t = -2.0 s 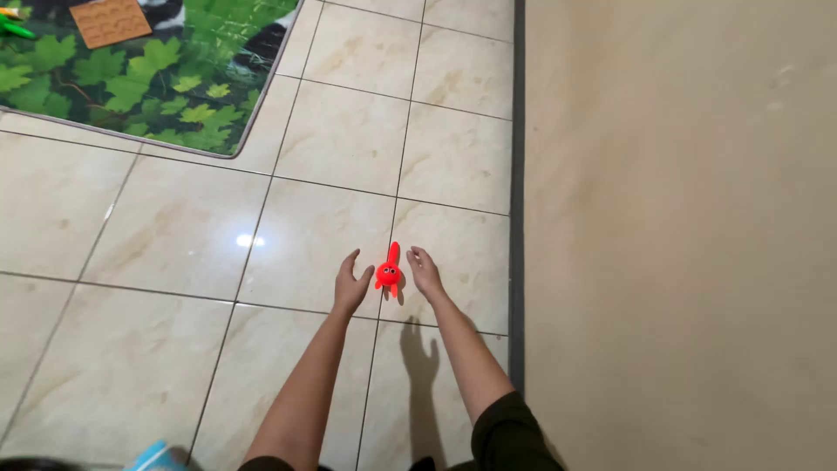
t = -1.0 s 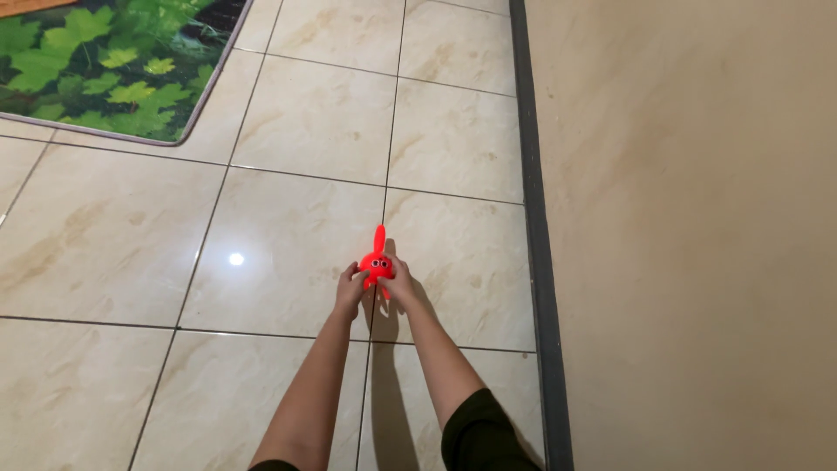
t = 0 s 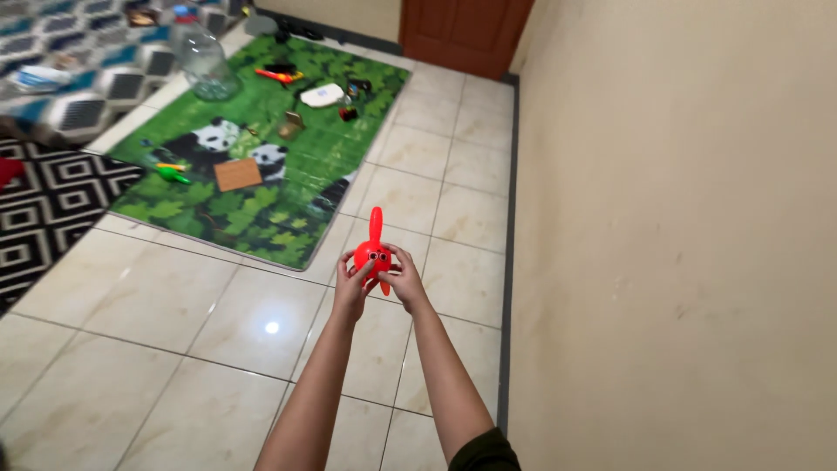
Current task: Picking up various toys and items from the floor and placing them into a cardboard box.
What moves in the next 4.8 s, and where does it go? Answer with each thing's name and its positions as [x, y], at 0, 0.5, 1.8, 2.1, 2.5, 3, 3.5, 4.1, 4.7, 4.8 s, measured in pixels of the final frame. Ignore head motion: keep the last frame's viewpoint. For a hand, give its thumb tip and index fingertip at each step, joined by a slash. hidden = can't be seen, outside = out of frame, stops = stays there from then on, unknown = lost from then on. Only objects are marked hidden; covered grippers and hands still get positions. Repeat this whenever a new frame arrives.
red bunny-shaped toy rattle: [373, 258] [310, 224] [183, 170] [73, 171] outside outside outside outside outside outside
left hand: [370, 261]/[356, 250] [313, 227]/[293, 214] [180, 193]/[161, 189] [76, 193]/[55, 192] outside outside outside outside [14, 394]/outside [18, 397]/[5, 401]
right hand: [377, 274]/[381, 243] [322, 241]/[335, 195] [200, 194]/[190, 164] [98, 196]/[84, 169] [17, 206]/outside outside outside outside [26, 390]/[21, 389] [32, 389]/[26, 392]

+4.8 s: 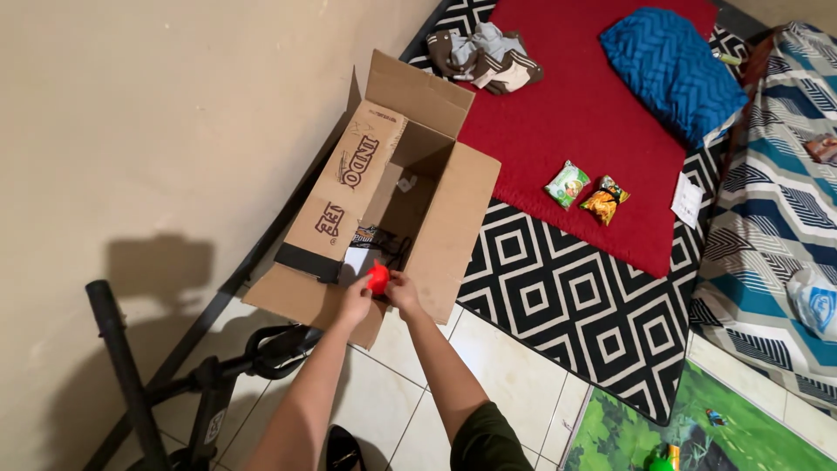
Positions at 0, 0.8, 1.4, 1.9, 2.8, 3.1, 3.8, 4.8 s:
red bunny-shaped toy rattle: [378, 277] outside stops
open cardboard box: [386, 209] [395, 222] [422, 269] [540, 342] outside outside outside outside
left hand: [371, 286]/[373, 271] [350, 277]/[350, 247] [327, 275]/[328, 267] [397, 300]/[397, 283] [668, 419]/[670, 405] outside outside outside
right hand: [386, 282]/[388, 270] [445, 278]/[480, 279] [467, 294]/[472, 298] [563, 340]/[567, 345] outside outside outside outside

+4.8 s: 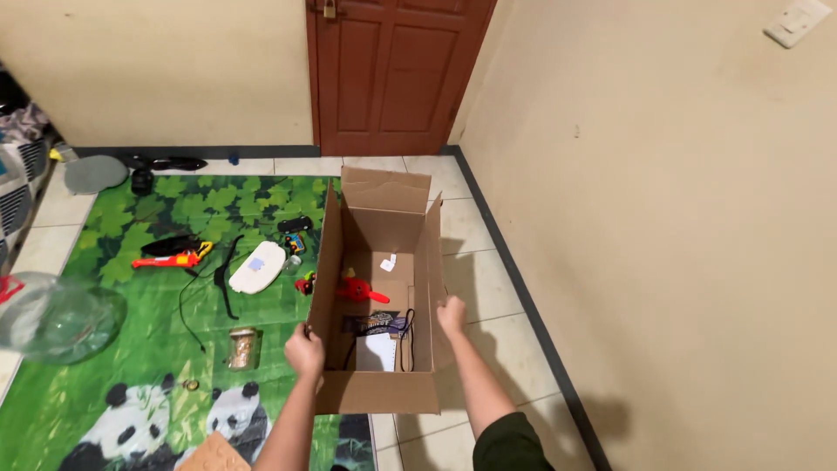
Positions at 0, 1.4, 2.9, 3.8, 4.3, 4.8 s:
open cardboard box: [379, 293] [388, 222] [394, 243] [431, 240] stops
left hand: [309, 327]/[306, 320] [340, 254]/[340, 253] [362, 299]/[347, 278] [230, 415]/[166, 415] outside outside
right hand: [440, 302]/[444, 304] [430, 248]/[434, 251] [412, 279]/[419, 267] [284, 323]/[272, 292] [216, 429]/[193, 405] outside

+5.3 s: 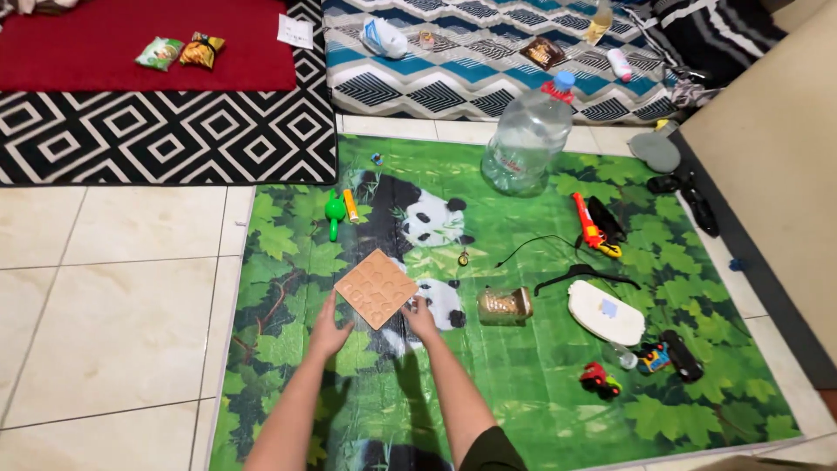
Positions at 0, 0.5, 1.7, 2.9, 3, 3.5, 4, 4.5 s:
orange square shape puzzle board: [377, 288] [377, 288] [378, 291] [534, 295] [575, 304] [742, 344] outside outside
left hand: [356, 323]/[332, 284] [366, 311]/[349, 284] [381, 338]/[384, 316] [486, 294]/[479, 279] [515, 296]/[504, 276] [637, 316]/[633, 300] [740, 392]/[744, 374] [746, 470]/[757, 444]
right hand: [401, 307]/[415, 293] [394, 300]/[394, 299] [394, 298]/[395, 294] [530, 296]/[538, 286] [569, 307]/[572, 301] [706, 366]/[712, 364] outside outside

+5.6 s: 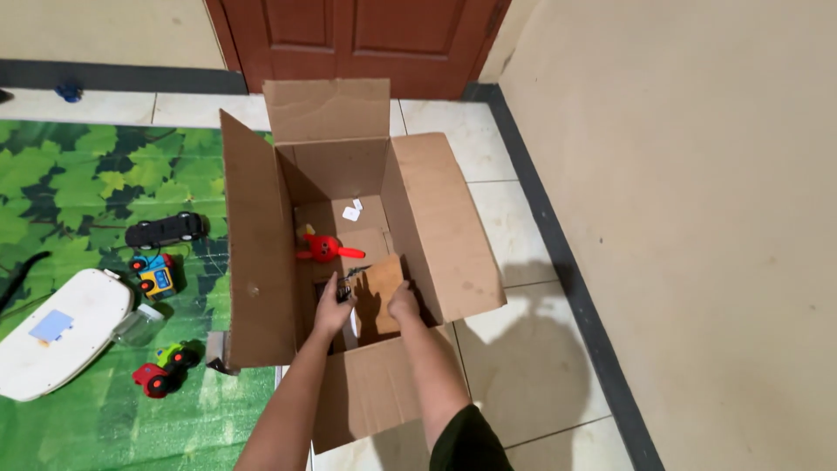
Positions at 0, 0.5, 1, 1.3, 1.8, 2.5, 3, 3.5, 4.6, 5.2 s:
orange square shape puzzle board: [377, 298] [368, 308] [346, 378] stops
red and green toy tractor: [165, 370] [165, 370] [165, 370] [165, 370] [165, 370] [205, 388] [187, 393] [111, 310] [347, 295] [369, 330]
left hand: [357, 297]/[334, 267] [348, 300]/[324, 269] [256, 266]/[222, 224] [136, 300]/[71, 263] [99, 397]/[37, 369] [210, 405]/[185, 375] [196, 408]/[174, 387] [161, 321]/[123, 293] [352, 309]/[331, 281] [365, 310]/[351, 281]
right hand: [398, 298]/[406, 280] [380, 298]/[402, 279] [278, 236]/[298, 206] [185, 262]/[195, 217] [177, 345]/[180, 304] [229, 374]/[232, 341] [223, 381]/[229, 348] [178, 293]/[191, 256] [352, 303]/[363, 279] [365, 316]/[373, 301]

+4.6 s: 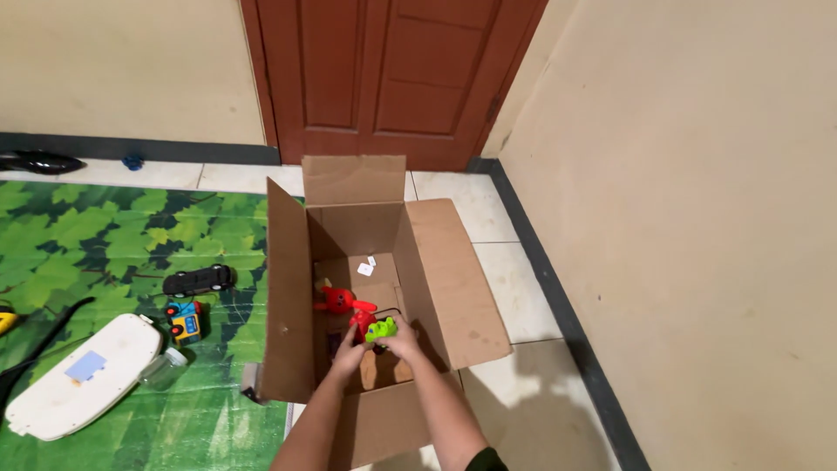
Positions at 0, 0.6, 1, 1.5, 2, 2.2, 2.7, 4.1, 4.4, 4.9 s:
red and green toy tractor: [373, 324] [391, 357] [393, 362] [393, 362] [393, 362] [393, 362] [393, 362] hidden hidden hidden
left hand: [375, 342]/[356, 317] [386, 344]/[373, 318] [360, 343]/[348, 306] [326, 346]/[303, 321] [352, 349]/[344, 337] [353, 354]/[346, 343] [325, 337]/[314, 326] [135, 403]/[75, 391] [147, 382]/[93, 371] [155, 395]/[109, 390]
right hand: [373, 338]/[384, 317] [384, 352]/[391, 339] [387, 335]/[394, 314] [320, 332]/[325, 305] [334, 334]/[337, 303] [333, 334]/[336, 307] [322, 342]/[341, 315] [179, 355]/[193, 327] [184, 344]/[187, 310] [196, 369]/[202, 339]

